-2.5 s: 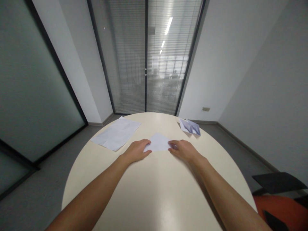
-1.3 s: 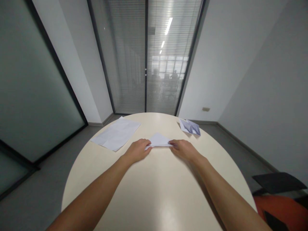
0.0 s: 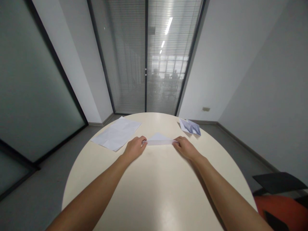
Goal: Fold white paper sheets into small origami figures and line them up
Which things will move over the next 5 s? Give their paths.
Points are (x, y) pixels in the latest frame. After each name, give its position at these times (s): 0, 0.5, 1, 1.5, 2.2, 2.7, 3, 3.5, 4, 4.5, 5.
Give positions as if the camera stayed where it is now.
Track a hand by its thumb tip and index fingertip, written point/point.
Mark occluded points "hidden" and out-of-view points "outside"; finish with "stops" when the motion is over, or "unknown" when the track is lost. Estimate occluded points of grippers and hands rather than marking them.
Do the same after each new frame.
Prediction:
left hand: (146, 142)/(146, 141) (145, 143)/(145, 140) (147, 144)/(151, 143) (149, 145)/(153, 145) (155, 148)/(154, 145) (155, 149)/(154, 143) (156, 151)/(156, 146) (158, 153)/(157, 146) (159, 158)/(158, 148) (157, 158)/(158, 150) (158, 158)/(158, 151)
right hand: (174, 142)/(173, 143) (173, 142)/(173, 142) (174, 142)/(172, 136) (161, 150)/(158, 142) (166, 148)/(165, 142) (166, 152)/(162, 152) (166, 153)/(162, 152) (166, 155)/(161, 153) (164, 156)/(158, 151) (167, 150)/(163, 143) (165, 148)/(163, 144)

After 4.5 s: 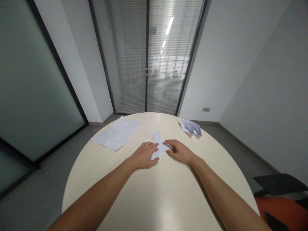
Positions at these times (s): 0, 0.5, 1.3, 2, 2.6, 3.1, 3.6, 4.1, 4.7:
white paper origami piece: (160, 146) (160, 146) (163, 146) (160, 140) stops
left hand: (158, 159)/(159, 151) (159, 159)/(159, 151) (155, 149)/(159, 148) (148, 142)/(150, 138) (146, 144)/(147, 138) (145, 144)/(148, 140) (152, 149)/(148, 149) (157, 155)/(152, 146) (155, 154)/(153, 145)
right hand: (168, 151)/(164, 143) (166, 149)/(164, 145) (168, 148)/(165, 142) (172, 142)/(170, 138) (173, 144)/(171, 138) (173, 144)/(171, 140) (171, 146)/(171, 149) (172, 148)/(173, 151) (175, 146)/(174, 150)

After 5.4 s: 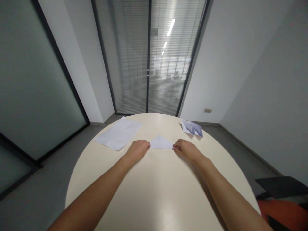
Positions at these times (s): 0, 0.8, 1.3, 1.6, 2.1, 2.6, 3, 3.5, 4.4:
white paper origami piece: (161, 142) (160, 142) (160, 142) (160, 140) (161, 142) (162, 142) (161, 144) (159, 144) (159, 151)
left hand: (148, 147)/(149, 149) (149, 147)/(149, 149) (149, 146)/(149, 147) (148, 144)/(149, 146) (148, 143)/(148, 145) (149, 145)/(150, 143) (153, 147)/(152, 146) (152, 145)/(153, 140) (157, 156)/(158, 149)
right hand: (174, 147)/(174, 149) (175, 144)/(175, 147) (175, 142)/(174, 143) (174, 141)/(172, 141) (175, 142)/(172, 140) (176, 139)/(173, 136) (171, 142)/(165, 138) (162, 152)/(157, 147) (162, 157)/(159, 145)

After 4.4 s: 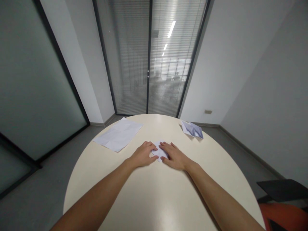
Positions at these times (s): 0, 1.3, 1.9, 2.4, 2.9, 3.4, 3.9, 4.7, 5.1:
white paper origami piece: (159, 153) (158, 152) (157, 151) (156, 148) (157, 147) (158, 146) (159, 147) (160, 148) (160, 153)
left hand: (157, 157)/(158, 151) (155, 154)/(157, 148) (153, 150)/(155, 148) (154, 152)/(155, 149) (154, 153)/(156, 151) (155, 153)/(156, 153) (157, 154)/(159, 155) (156, 154)/(157, 155) (155, 150)/(157, 150)
right hand: (162, 159)/(159, 146) (157, 163)/(158, 146) (158, 161)/(157, 146) (160, 157)/(158, 146) (161, 160)/(157, 148) (162, 159)/(158, 156) (165, 159)/(161, 155) (166, 158)/(163, 154) (166, 151)/(164, 152)

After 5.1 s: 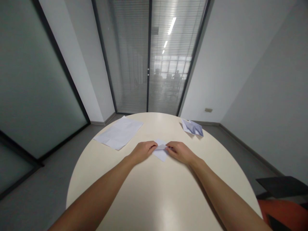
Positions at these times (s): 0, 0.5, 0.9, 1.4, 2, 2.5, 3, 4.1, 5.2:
left hand: (156, 148)/(158, 148) (155, 145)/(157, 143) (153, 146)/(156, 142) (154, 146)/(156, 143) (154, 147)/(160, 146) (157, 151)/(159, 148) (157, 151)/(157, 147) (156, 149)/(152, 140) (147, 152)/(144, 138)
right hand: (167, 149)/(165, 150) (167, 146)/(164, 143) (167, 147)/(162, 140) (167, 147)/(161, 140) (166, 148)/(161, 146) (166, 150)/(161, 148) (167, 149)/(162, 148) (160, 160)/(156, 150) (159, 161)/(156, 149)

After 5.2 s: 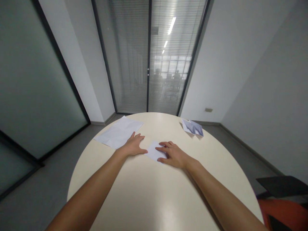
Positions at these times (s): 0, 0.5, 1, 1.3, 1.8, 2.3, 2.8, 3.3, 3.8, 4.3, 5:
white paper origami piece: (155, 151) (156, 152) (156, 152) (157, 151) (161, 152) (162, 152) (161, 150) (158, 151) (161, 143) (160, 150) (162, 145)
left hand: (147, 152)/(144, 138) (147, 152)/(146, 138) (148, 153)/(144, 139) (152, 153)/(154, 141) (155, 150)/(157, 146) (156, 152)/(157, 146) (155, 152)/(159, 139) (154, 145)/(155, 144) (149, 144)/(154, 142) (150, 148)/(157, 150) (155, 150)/(157, 151)

